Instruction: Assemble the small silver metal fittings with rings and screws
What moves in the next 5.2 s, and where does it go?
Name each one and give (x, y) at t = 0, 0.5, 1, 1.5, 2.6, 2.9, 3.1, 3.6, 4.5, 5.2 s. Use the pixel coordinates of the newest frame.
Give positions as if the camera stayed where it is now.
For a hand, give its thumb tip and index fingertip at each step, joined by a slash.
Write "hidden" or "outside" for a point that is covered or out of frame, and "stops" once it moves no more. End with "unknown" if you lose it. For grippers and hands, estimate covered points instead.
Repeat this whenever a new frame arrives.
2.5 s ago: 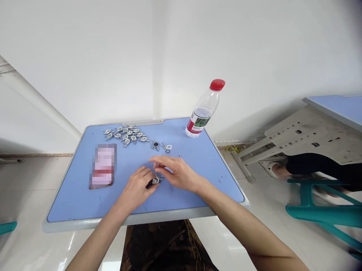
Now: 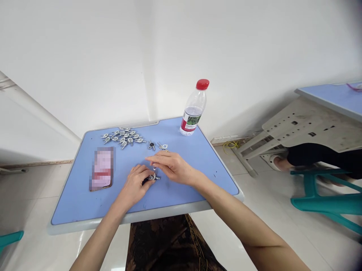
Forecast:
right hand: (156, 164)/(145, 161) (153, 164)/(148, 163) (154, 167)/(143, 165) (150, 165)/(147, 164) (153, 161)/(149, 160) (149, 158)/(151, 157) (148, 152)/(150, 153) (149, 151)/(152, 152) (155, 166)/(148, 164) (156, 169)/(150, 163)

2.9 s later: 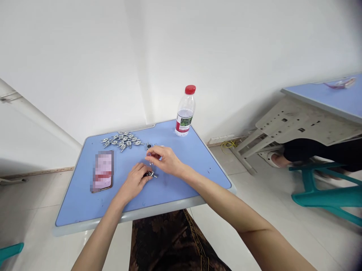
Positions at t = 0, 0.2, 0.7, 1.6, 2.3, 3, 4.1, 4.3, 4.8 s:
right hand: (147, 158)/(148, 158) (146, 152)/(148, 153) (146, 152)/(149, 153) (152, 165)/(146, 163) (153, 167)/(148, 163) (152, 164)/(155, 163) (149, 169)/(149, 171) stops

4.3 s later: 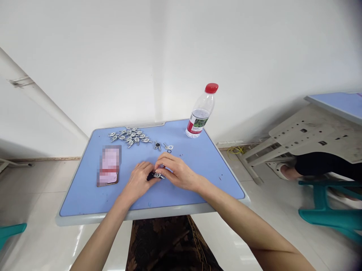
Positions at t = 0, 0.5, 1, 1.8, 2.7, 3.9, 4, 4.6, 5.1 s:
right hand: (158, 169)/(156, 171) (157, 167)/(157, 169) (157, 167)/(147, 168) (166, 161)/(158, 161) (159, 166)/(156, 165) (156, 163)/(153, 166) (159, 162)/(153, 164) (161, 162)/(150, 157) (158, 159)/(156, 160)

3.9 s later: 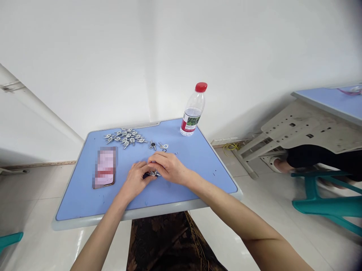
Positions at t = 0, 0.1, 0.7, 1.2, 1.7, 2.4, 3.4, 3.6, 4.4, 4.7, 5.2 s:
silver metal fitting with dark base: (153, 173) (153, 173) (152, 173) (153, 174) (152, 173) (155, 168) (154, 164) stops
thin metal hex key: hidden (155, 167) (154, 167) (156, 167) (155, 166) (156, 164) (158, 159) stops
left hand: (155, 175)/(155, 172) (156, 176)/(155, 173) (155, 174)/(156, 174) (154, 175)/(156, 174) (155, 175)/(155, 173) (156, 170)/(156, 168) stops
right hand: (151, 162)/(148, 165) (154, 161)/(148, 163) (156, 161)/(145, 157) (153, 158)/(151, 159) (154, 159)/(150, 159) (151, 154)/(149, 151) (156, 151)/(156, 151) (152, 153)/(149, 151) (154, 154)/(146, 147) (155, 153)/(148, 150) (153, 155)/(149, 147)

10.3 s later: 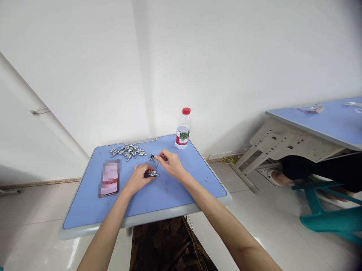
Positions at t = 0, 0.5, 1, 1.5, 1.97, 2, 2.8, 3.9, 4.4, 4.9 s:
right hand: (156, 156)/(159, 159) (156, 161)/(156, 163) (155, 157)/(156, 159) (152, 160)/(152, 160) (151, 161)/(152, 161) (151, 161)/(152, 161) (151, 162)/(147, 154) stops

